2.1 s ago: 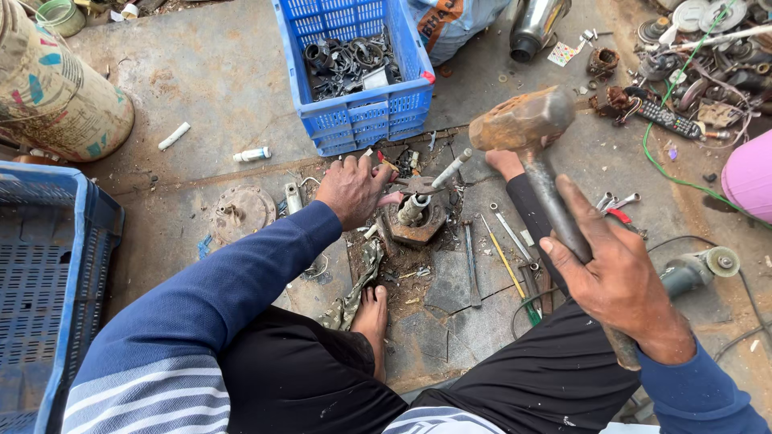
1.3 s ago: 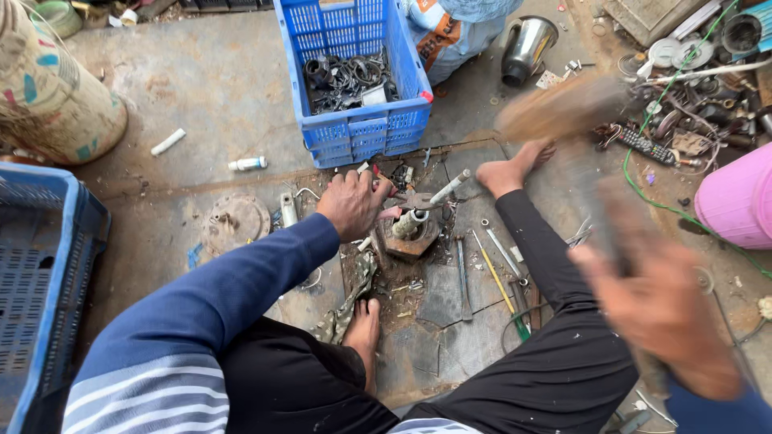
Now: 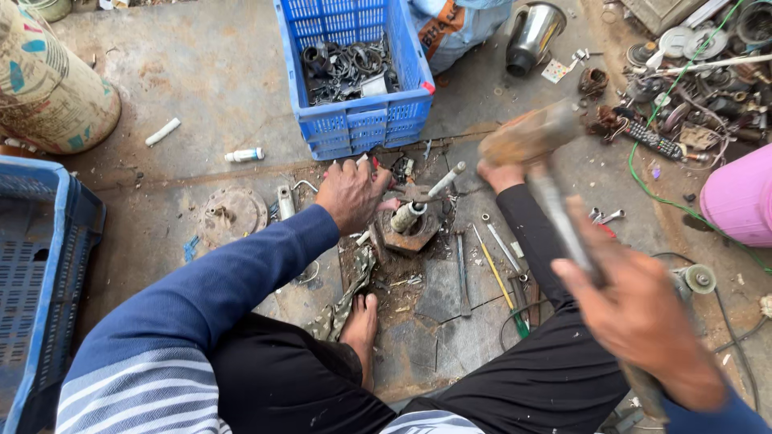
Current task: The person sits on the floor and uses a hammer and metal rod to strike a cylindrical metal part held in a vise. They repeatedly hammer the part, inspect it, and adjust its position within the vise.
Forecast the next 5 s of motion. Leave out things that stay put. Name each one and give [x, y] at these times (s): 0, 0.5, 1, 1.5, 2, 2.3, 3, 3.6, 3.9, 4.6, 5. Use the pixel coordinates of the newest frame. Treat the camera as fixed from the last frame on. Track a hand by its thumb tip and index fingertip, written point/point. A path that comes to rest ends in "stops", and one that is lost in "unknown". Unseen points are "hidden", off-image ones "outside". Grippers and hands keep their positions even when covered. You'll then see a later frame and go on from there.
rusty metal-handled hammer: [566, 227] [546, 260] [545, 242] [642, 198] [592, 244] [526, 257] [473, 275] [548, 266] [578, 267] [544, 251] [530, 251]
right hand: [559, 268]/[578, 196] [544, 284]/[554, 223] [540, 270]/[557, 203] [540, 274]/[554, 215] [577, 288]/[607, 225] [507, 266]/[510, 264] [469, 267]/[466, 268] [541, 260]/[533, 263] [575, 277]/[576, 221] [534, 247]/[531, 188] [522, 246]/[521, 188]

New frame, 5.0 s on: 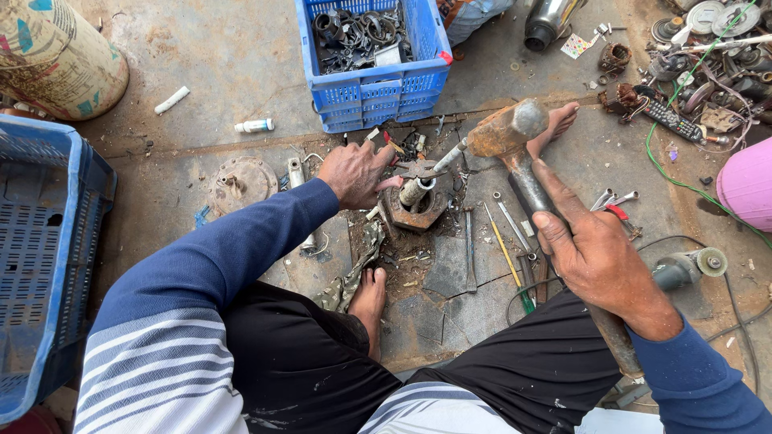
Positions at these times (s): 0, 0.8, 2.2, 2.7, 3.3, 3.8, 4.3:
rusty metal-handled hammer: [548, 219] [555, 222] [521, 277] [481, 256] [494, 258] stops
pink-handled pliers: [396, 175] [398, 179] [391, 166] [389, 164] [393, 167] [337, 128] [337, 143]
long grey metal rod: [442, 165] [440, 170] [435, 154] [427, 143] [438, 152] [324, 34] [328, 67]
off-white cylindrical metal tube: [416, 192] [416, 192] [416, 192] [416, 192] [421, 181] [508, 191] [547, 208]
left hand: [400, 187]/[381, 158] [388, 190]/[379, 157] [392, 181]/[372, 151] [392, 172]/[372, 151] [398, 176]/[380, 150] [352, 176]/[345, 134] [353, 201]/[347, 181]
right hand: [538, 217]/[540, 159] [541, 215]/[549, 150] [511, 271]/[506, 253] [472, 247]/[470, 253] [405, 185]/[416, 170] [533, 190]/[525, 180] [562, 195]/[546, 187]

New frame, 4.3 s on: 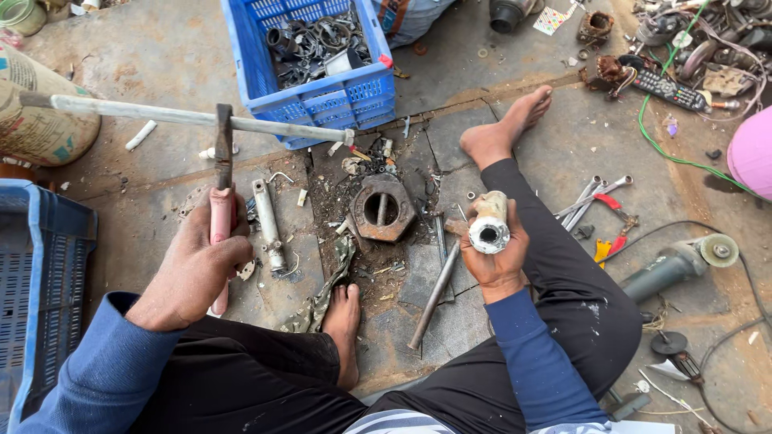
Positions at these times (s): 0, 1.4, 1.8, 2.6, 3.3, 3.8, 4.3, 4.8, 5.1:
pink-handled pliers: [222, 193] [237, 199] [238, 202] [237, 207] [237, 208] stops
long grey metal rod: [193, 118] [216, 124] [219, 129] [218, 133] [219, 134] [219, 134] stops
off-white cylindrical metal tube: [490, 222] [440, 238] [428, 238] [433, 237] [439, 230] [465, 232] [468, 227] [471, 227] [461, 219]
left hand: [248, 251]/[242, 229] [257, 254]/[254, 219] [258, 257]/[257, 216] [253, 261]/[256, 218] [254, 261]/[255, 217] [255, 260]/[256, 221] [254, 263]/[258, 218] [257, 262]/[259, 220] [256, 262]/[255, 227]
right hand: [516, 201]/[497, 195] [425, 253]/[443, 227] [413, 261]/[429, 229] [416, 254]/[427, 219] [431, 242]/[441, 206] [494, 201]/[465, 197] [488, 198]/[461, 198] [486, 199]/[465, 197] [478, 203]/[462, 200]

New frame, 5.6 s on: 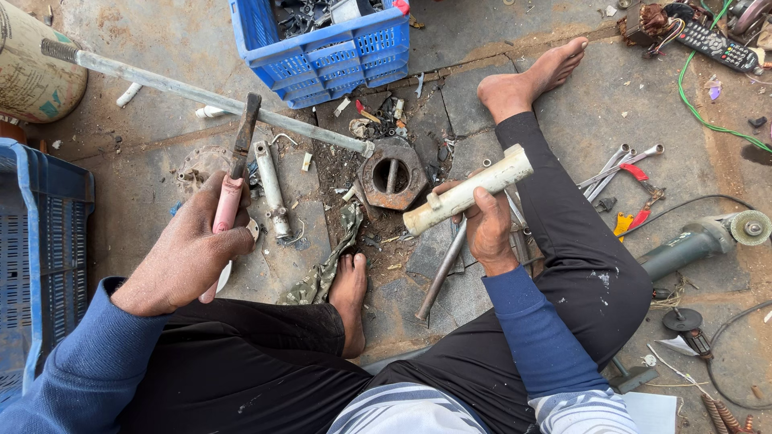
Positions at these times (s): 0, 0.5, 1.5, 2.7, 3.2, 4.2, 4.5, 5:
long grey metal rod: [211, 99] [210, 99] [222, 100] [224, 101] [226, 101] [228, 101] [233, 100] [235, 101]
off-white cylindrical metal tube: [468, 190] [466, 193] [450, 198] [451, 197] [452, 195] [471, 179] [466, 181] [465, 183]
left hand: [250, 239]/[251, 200] [247, 240]/[246, 204] [255, 239]/[254, 200] [254, 241]/[253, 203] [254, 241]/[252, 206] [257, 242]/[260, 199] [259, 241]/[260, 201] [262, 241]/[263, 190]
right hand: [483, 189]/[470, 179] [477, 199]/[468, 177] [436, 205]/[451, 183] [435, 205]/[451, 182] [438, 203]/[452, 178] [493, 178]/[476, 164] [492, 177]/[475, 170] [493, 174]/[469, 166]

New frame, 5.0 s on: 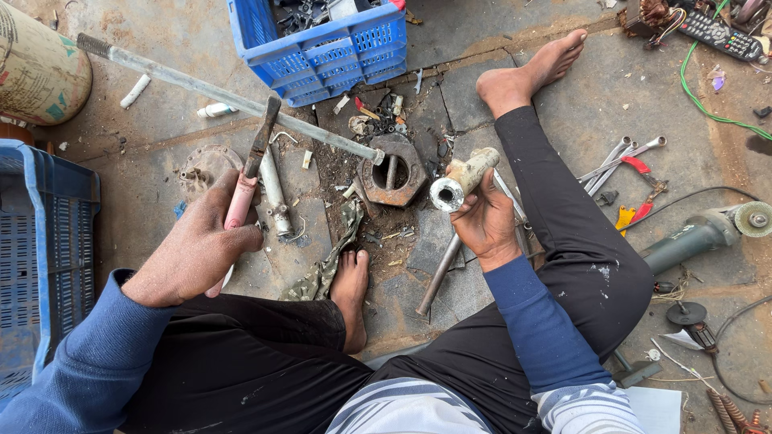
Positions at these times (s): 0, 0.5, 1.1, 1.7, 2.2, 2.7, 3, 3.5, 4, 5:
left hand: [262, 237]/[262, 187] [262, 238]/[261, 187] [260, 236]/[261, 185] [258, 237]/[259, 195] [258, 237]/[259, 196] [256, 236]/[255, 206] [253, 236]/[256, 205] [252, 236]/[255, 209] [252, 234]/[254, 209] [252, 235]/[251, 215]

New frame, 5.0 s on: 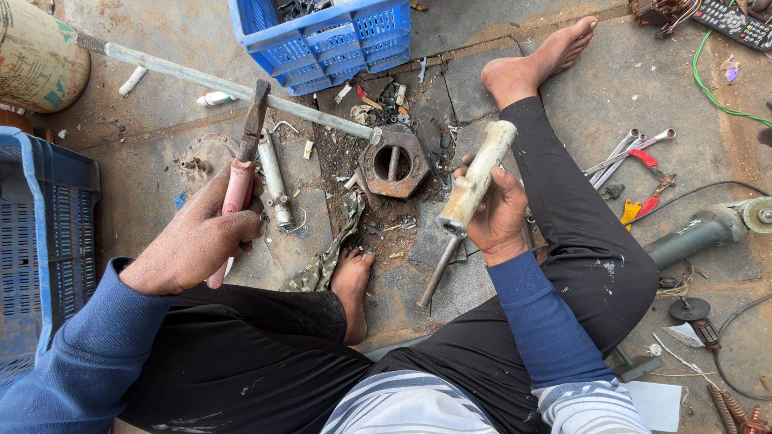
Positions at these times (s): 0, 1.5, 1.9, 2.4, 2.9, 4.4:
long grey metal rod: [229, 89] [235, 86] [237, 89] [242, 93] [243, 93] [248, 97]
off-white cylindrical metal tube: [478, 177] [499, 203] [467, 199] [443, 216] [444, 215] [445, 201]
right hand: [500, 170]/[469, 158] [529, 200]/[466, 179] [449, 229]/[446, 189] [420, 239]/[424, 195] [420, 240]/[427, 197] [469, 170]/[446, 177]

